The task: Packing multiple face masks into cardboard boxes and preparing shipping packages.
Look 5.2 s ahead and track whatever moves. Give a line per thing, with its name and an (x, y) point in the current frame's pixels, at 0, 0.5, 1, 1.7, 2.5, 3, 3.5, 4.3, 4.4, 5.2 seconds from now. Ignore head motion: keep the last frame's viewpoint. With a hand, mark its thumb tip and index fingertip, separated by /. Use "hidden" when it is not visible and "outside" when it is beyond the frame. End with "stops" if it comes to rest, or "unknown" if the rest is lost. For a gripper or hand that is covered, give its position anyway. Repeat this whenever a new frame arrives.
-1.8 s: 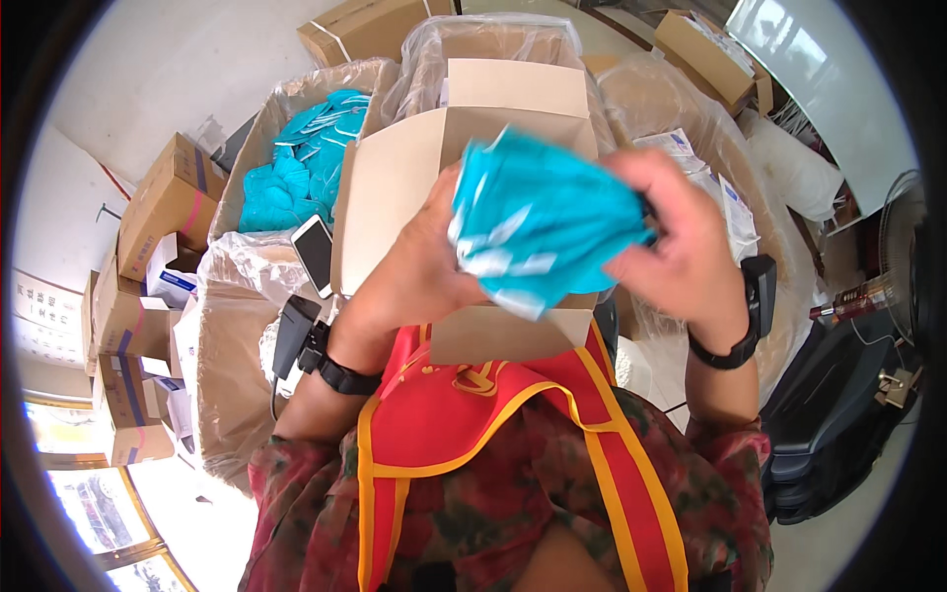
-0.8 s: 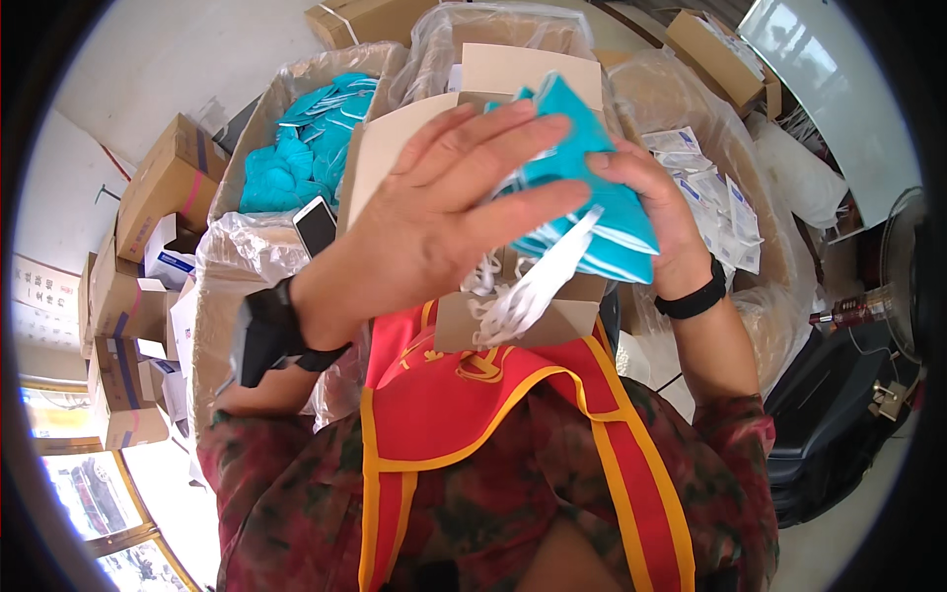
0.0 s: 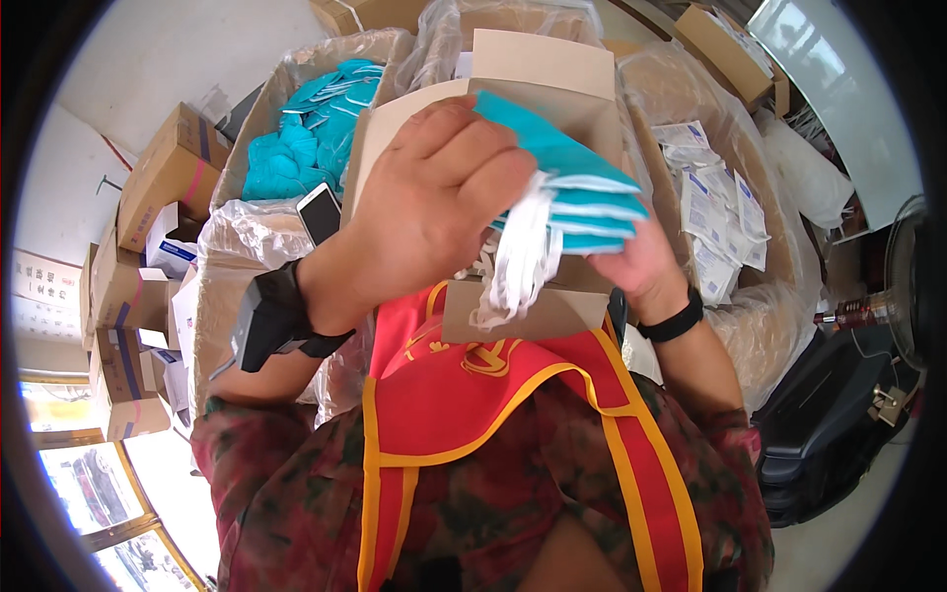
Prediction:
stack of teal face masks: (562, 175) (502, 229) (509, 262) (510, 366) (506, 276) (464, 181) (504, 248) (414, 156) (423, 140) (483, 152)
bundle of white elastic straps: hidden (521, 270) (512, 306) (536, 456) (504, 308) (508, 254) (524, 293) (640, 245) (614, 229) (545, 269)
left hand: (485, 202)/(525, 165) (466, 263)/(464, 221) (478, 287)/(462, 253) (447, 428)/(438, 420) (488, 341)/(477, 290) (420, 235)/(421, 199) (472, 319)/(477, 274) (375, 226)/(382, 203) (384, 202)/(395, 183) (451, 205)/(462, 173)
right hand: (593, 176)/(548, 172) (558, 260)/(538, 290) (535, 319)/(531, 336) (617, 443)/(656, 426) (520, 324)/(541, 308) (563, 301)/(564, 298) (570, 300)/(576, 285) (637, 230)/(623, 241) (610, 216)/(590, 223) (541, 272)/(512, 263)

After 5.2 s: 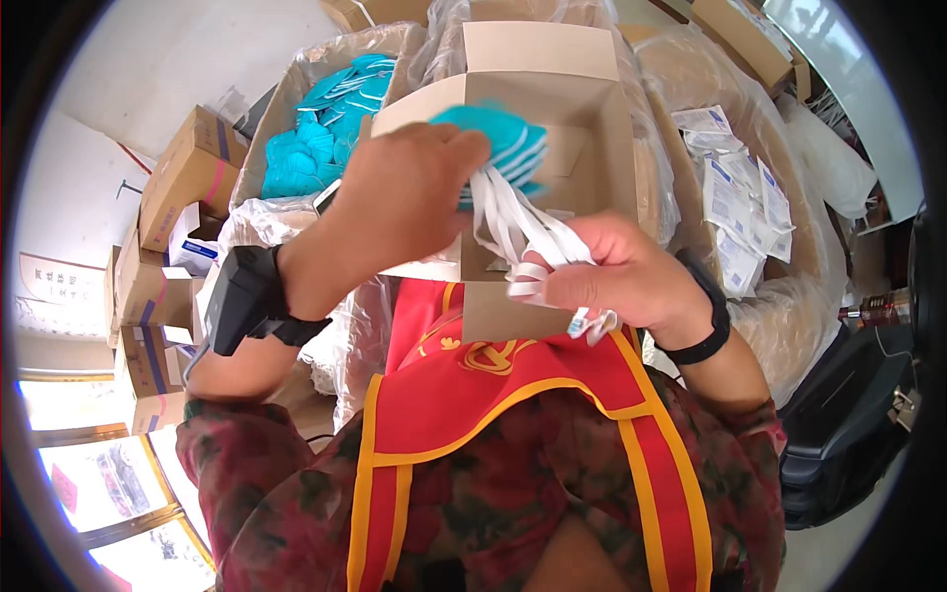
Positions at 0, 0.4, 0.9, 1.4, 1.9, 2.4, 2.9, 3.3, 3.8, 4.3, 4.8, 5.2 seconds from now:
stack of teal face masks: (488, 145) (508, 279) (322, 211) (477, 108) (519, 170) (501, 337) (341, 289) (410, 123) (503, 59) (475, 101) (490, 98) (478, 100)
bundle of white elastic straps: (550, 266) (563, 331) (735, 272) (560, 218) (603, 229) (621, 385) (724, 377) (630, 239) (514, 198) (564, 246) (523, 216) (533, 250)
left hand: (459, 200)/(467, 167) (464, 339)/(470, 316) (307, 288)/(310, 259) (434, 170)/(450, 149) (490, 224)/(487, 188) (440, 393)/(440, 380) (286, 356)/(274, 341) (373, 179)/(379, 163) (463, 124)/(490, 108) (438, 141)/(451, 121) (464, 152)/(480, 136) (456, 148)/(467, 133)
right hand: (546, 269)/(517, 260) (583, 334)/(613, 322) (715, 307)/(715, 311) (547, 195)/(516, 188) (603, 229)/(573, 227) (614, 427)/(647, 398) (747, 360)/(758, 347) (639, 215)/(622, 210) (530, 167)/(487, 147) (563, 238)/(536, 230) (524, 209)/(493, 199) (512, 236)/(487, 225)

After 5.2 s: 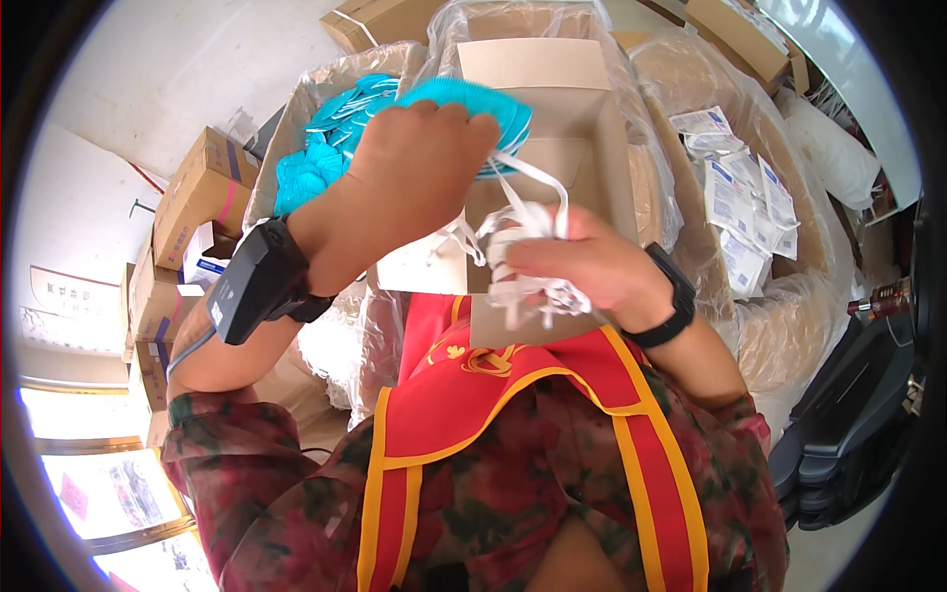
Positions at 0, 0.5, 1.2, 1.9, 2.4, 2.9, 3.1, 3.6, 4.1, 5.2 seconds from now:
stack of teal face masks: (473, 118) (499, 216) (422, 144) (575, 158) (526, 189) (512, 262) (508, 285) (462, 389) (402, 171) (478, 130)
bundle of white elastic straps: (530, 259) (567, 252) (630, 226) (634, 164) (587, 270) (593, 235) (567, 252) (672, 436) (650, 233) (558, 265)
left hand: (455, 166)/(465, 150) (486, 274)/(496, 255) (429, 171)/(405, 139) (463, 185)/(466, 121) (469, 191)/(495, 174) (507, 272)/(528, 216) (487, 293)/(507, 250) (399, 434)/(385, 429) (373, 210)/(378, 200) (440, 158)/(459, 137)
right hand: (508, 247)/(486, 238) (565, 285)/(586, 267) (613, 235)/(596, 204) (611, 166)/(576, 145) (589, 225)/(548, 232) (578, 273)/(560, 248) (578, 274)/(591, 255) (674, 458)/(680, 441) (641, 245)/(624, 236) (548, 278)/(513, 242)

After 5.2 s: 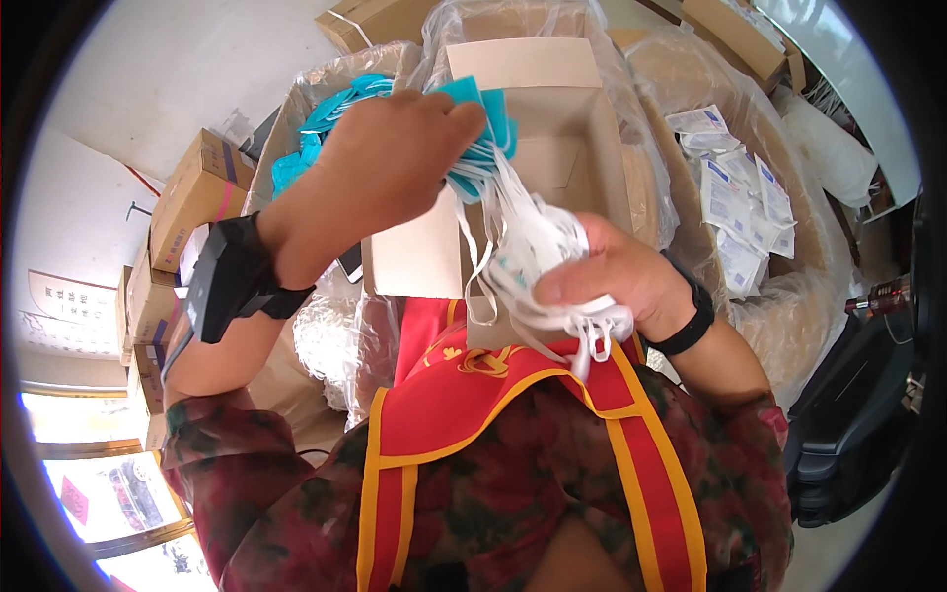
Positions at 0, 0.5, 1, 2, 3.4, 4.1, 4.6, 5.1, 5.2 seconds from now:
stack of teal face masks: (471, 133) (502, 241) (276, 210) (509, 44) (293, 188) hidden hidden hidden hidden
bundle of white elastic straps: (550, 269) (573, 257) (781, 249) (523, 261) (694, 240) (648, 216) (494, 203) (316, 242) (252, 270)
left hand: (433, 162)/(452, 140) (467, 296)/(483, 273) (241, 263)/(241, 242) (458, 85)/(481, 62) (291, 190)/(271, 174) (392, 166)/(390, 164) (518, 230)/(483, 167) (308, 246)/(292, 217) (264, 273)/(244, 248)
right hand: (540, 283)/(506, 246) (576, 282)/(573, 259) (753, 285)/(748, 264) (541, 270)/(476, 221) (679, 258)/(682, 245) (626, 237)/(627, 223) (492, 262)/(480, 221) (507, 314)/(482, 268) (540, 290)/(520, 252)

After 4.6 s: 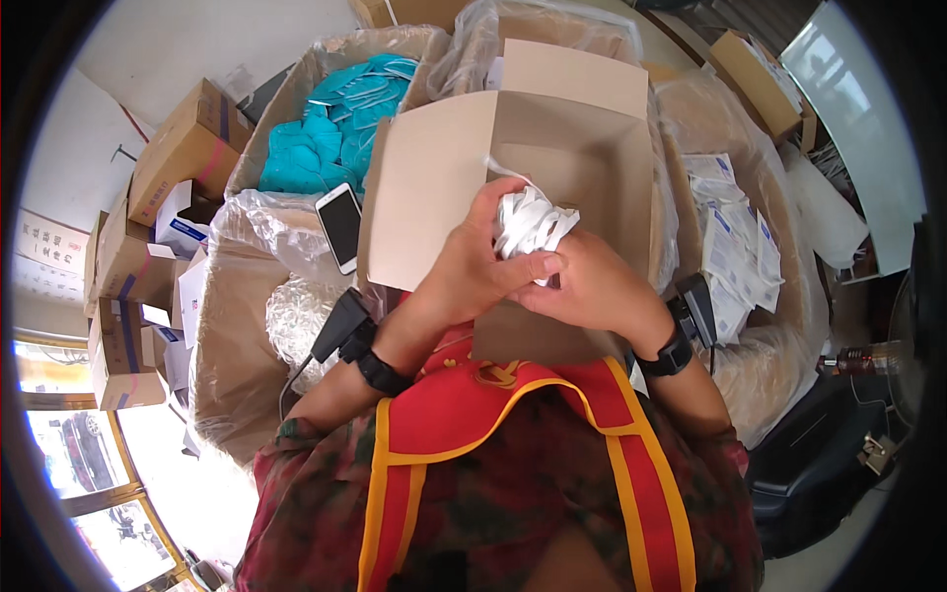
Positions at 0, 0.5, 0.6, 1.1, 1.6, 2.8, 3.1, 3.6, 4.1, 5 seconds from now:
bundle of white elastic straps: (530, 226) (321, 229) (241, 248) hidden hidden hidden hidden hidden hidden hidden
open white box with brown interior: (559, 200) (559, 200) (559, 200) (559, 200) (559, 200) (572, 100) (581, 115) (571, 119) (672, 54) (569, 152)
left hand: (553, 261)/(522, 185) (312, 233)/(298, 196) (255, 253)/(236, 221) (302, 274)/(294, 257) (433, 312)/(427, 289) (556, 143)/(557, 90) (513, 144)/(498, 121) (527, 213)/(519, 204) (515, 147)/(486, 80) (491, 165)/(483, 141)
right hand: (518, 287)/(511, 242) (523, 342)/(505, 292) (560, 322)/(546, 281) (532, 345)/(525, 308) (671, 257)/(669, 247) (620, 260)/(631, 222) (621, 249)/(629, 215) (619, 129)/(624, 120) (736, 36)/(729, 34) (649, 256)/(678, 167)

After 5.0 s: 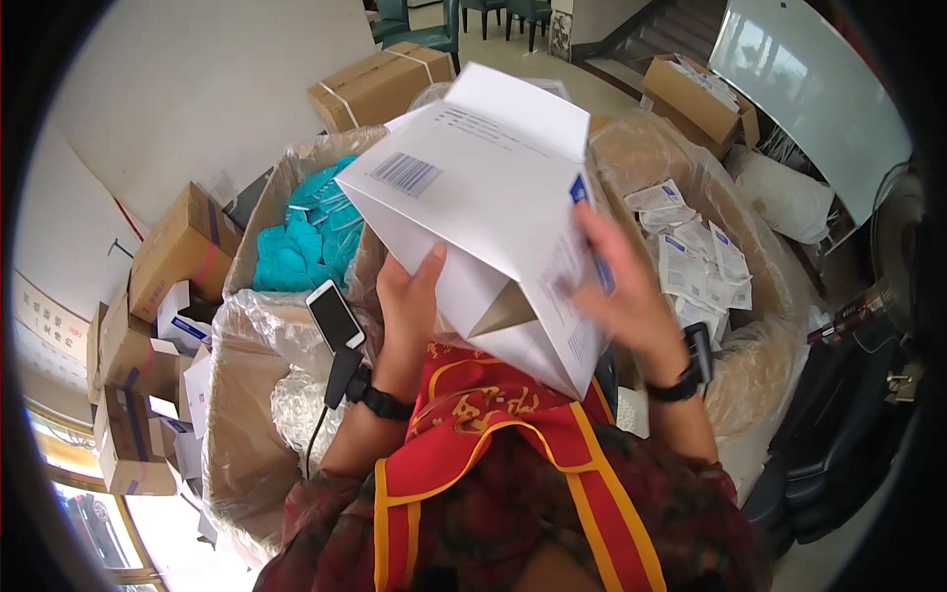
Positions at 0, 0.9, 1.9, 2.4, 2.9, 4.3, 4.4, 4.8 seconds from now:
open white box with brown interior: (488, 222) (219, 232) hidden hidden hidden hidden hidden hidden
closed white box with ZD logo: (525, 158) (525, 158) (525, 158) (525, 158) (529, 172) (502, 121) (502, 146) (511, 252)
left hand: (436, 246)/(428, 228) (217, 285)/(214, 275) (405, 278)/(404, 275) (427, 268)/(422, 248) (440, 280)/(434, 264) (403, 245)/(395, 235) (381, 225)/(376, 221) (428, 264)/(426, 250)
right hand: (572, 287)/(583, 206) (557, 318)/(540, 271) (557, 185)/(553, 183) (541, 183)/(539, 190) (551, 193)/(546, 215) (585, 127)/(579, 156) (604, 146)/(601, 174) (539, 168)/(546, 177)

